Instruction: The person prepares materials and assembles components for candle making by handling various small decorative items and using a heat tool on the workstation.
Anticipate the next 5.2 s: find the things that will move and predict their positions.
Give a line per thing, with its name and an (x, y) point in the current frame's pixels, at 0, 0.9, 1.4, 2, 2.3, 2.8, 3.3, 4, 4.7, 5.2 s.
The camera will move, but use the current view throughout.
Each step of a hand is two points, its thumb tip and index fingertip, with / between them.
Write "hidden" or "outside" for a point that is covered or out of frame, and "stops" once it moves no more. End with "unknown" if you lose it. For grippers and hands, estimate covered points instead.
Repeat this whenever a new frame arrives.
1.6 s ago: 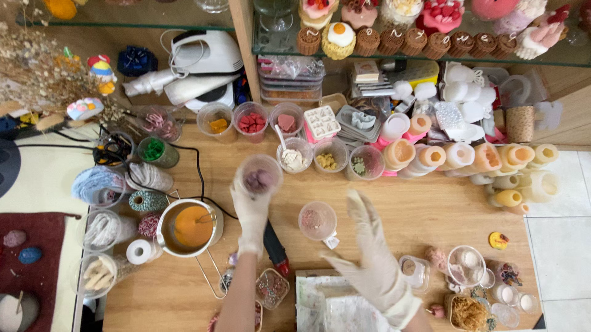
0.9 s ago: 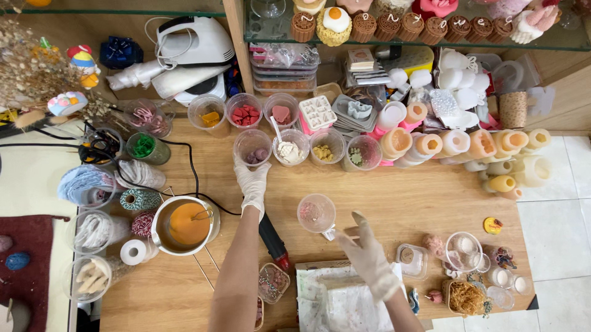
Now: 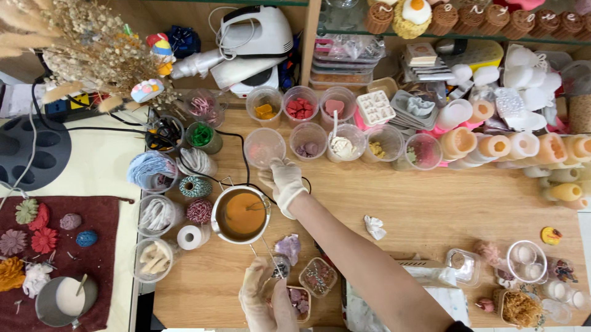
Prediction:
clear plastic cup with small pink bits: (265, 149) (258, 136) stops
clear plastic cup with pale pink wax flowers: (520, 259) (520, 259) (520, 259) (507, 266) (503, 263) (503, 242) (252, 59) (216, 98) stops
left hand: (281, 282)/(261, 265) (259, 259)/(243, 241) (253, 231)/(238, 220) outside outside (241, 212)/(237, 198) (238, 154)/(239, 142) (244, 155)/(242, 155) (217, 95)/(221, 106) (241, 107)/(241, 105)
right hand: (272, 159)/(268, 160) (285, 179)/(284, 181) (485, 302)/(483, 277) (506, 295)/(529, 247) (503, 285)/(520, 239) (498, 261)/(530, 219) (242, 99)/(244, 5) (210, 118)/(195, 64) (258, 92)/(259, 71) (288, 84)/(271, 77)

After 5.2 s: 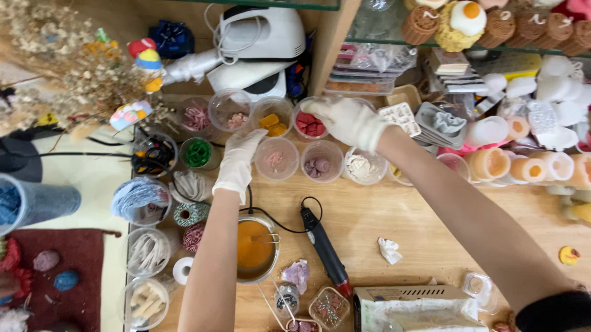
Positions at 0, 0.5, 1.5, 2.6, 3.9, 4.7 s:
yellow wax disc with red lettering: (569, 255) (569, 255) (569, 255) (569, 255) outside outside
left hand: (264, 129)/(262, 125) (244, 144)/(235, 141) (214, 123)/(201, 117) outside/(589, 325) outside outside
right hand: (325, 115)/(306, 106) (515, 202)/(512, 192) (538, 316)/(538, 298) outside outside outside

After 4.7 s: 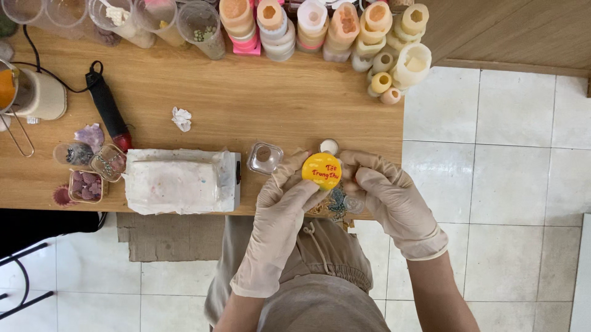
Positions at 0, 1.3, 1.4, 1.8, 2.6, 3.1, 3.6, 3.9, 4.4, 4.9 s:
yellow wax disc with red lettering: (321, 172) (232, 160) (226, 160) (157, 160) (67, 185) (83, 184) stops
left hand: (309, 184)/(308, 156) (211, 178)/(221, 169) (214, 183)/(215, 170) (134, 167)/(137, 158) (71, 181)/(59, 176) (22, 183)/(20, 181) (340, 312)/(344, 293) (403, 318)/(401, 308) (334, 251)/(338, 223) (102, 100)/(85, 100)
right hand: (365, 173)/(346, 157) (240, 178)/(226, 162) (228, 178)/(217, 161) (156, 179)/(150, 165) (225, 177)/(229, 166) (272, 165)/(277, 153) (473, 220)/(463, 149) (575, 285)/(547, 214) (360, 178)/(383, 142) (313, 177)/(325, 158)

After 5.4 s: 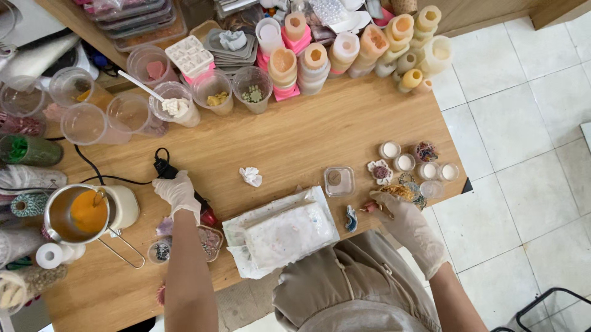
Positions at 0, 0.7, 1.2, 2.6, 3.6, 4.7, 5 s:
black heat gun with red nozzle: (185, 192) (189, 183) (189, 168) (140, 157) (136, 159) (180, 157) (177, 153)
crumpled white tissue: (250, 176) (250, 176) (250, 176) (264, 152) (204, 166) (259, 154) (256, 159)
left hand: (187, 169)/(164, 179) (140, 165)/(161, 165) (129, 160)/(146, 151) (109, 151)/(105, 159) (99, 157)/(100, 160) (153, 147)/(146, 150) (155, 146)/(146, 148)
right hand: (372, 210)/(373, 196) (359, 184)/(364, 184) (354, 190)/(360, 188) (263, 159)/(259, 150) (218, 164)/(197, 162) (269, 162)/(257, 159) (264, 164)/(251, 157)

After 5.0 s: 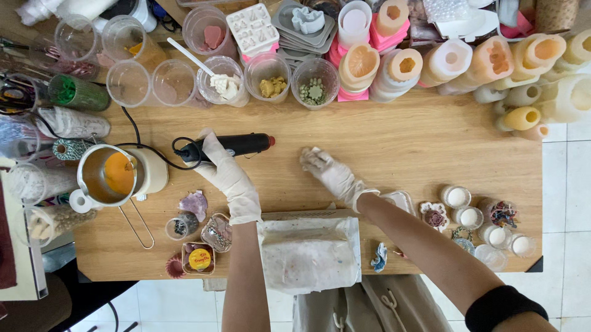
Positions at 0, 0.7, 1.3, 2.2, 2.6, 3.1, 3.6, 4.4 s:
black heat gun with red nozzle: (228, 147) (273, 151) (315, 141) (317, 129) (321, 129) (320, 136) (310, 149) (300, 166)
crumpled white tissue: (307, 158) (393, 132) (429, 142) (427, 141) (428, 141) (383, 122) (382, 110) (419, 137)
left hand: (208, 138)/(199, 136) (229, 145)/(224, 148) (268, 128)/(282, 122) (304, 122)/(293, 114) (308, 126)/(296, 117) (306, 134)/(293, 128) (295, 150)/(278, 145) (296, 159)/(277, 152)
right hand: (315, 167)/(304, 156) (391, 145)/(383, 134) (419, 153)/(413, 142) (420, 152)/(415, 139) (420, 153)/(416, 140) (381, 142)/(372, 129) (380, 128)/(373, 106) (415, 140)/(415, 127)

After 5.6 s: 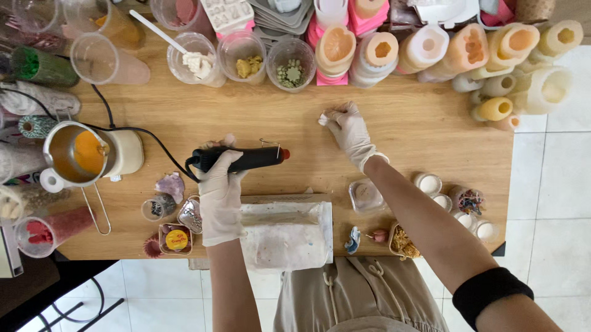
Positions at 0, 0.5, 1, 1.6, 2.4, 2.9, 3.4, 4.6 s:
black heat gun with red nozzle: (242, 159) (240, 157) (259, 152) (288, 152) (302, 149) (299, 146) (283, 155) (230, 142)
crumpled white tissue: (326, 119) (330, 127) (353, 137) (373, 123) (394, 125) (421, 114) (432, 104) (422, 197)
left hand: (235, 154)/(216, 143) (235, 151)/(215, 143) (254, 148)/(235, 138) (280, 147)/(262, 137) (290, 137)/(279, 132) (288, 131)/(275, 128) (247, 125)/(253, 132) (157, 124)/(177, 112)
right hand: (320, 127)/(323, 119) (328, 131)/(326, 127) (356, 154)/(348, 136) (376, 128)/(371, 120) (396, 132)/(391, 122) (419, 120)/(415, 114) (426, 111)/(427, 99) (419, 197)/(418, 213)

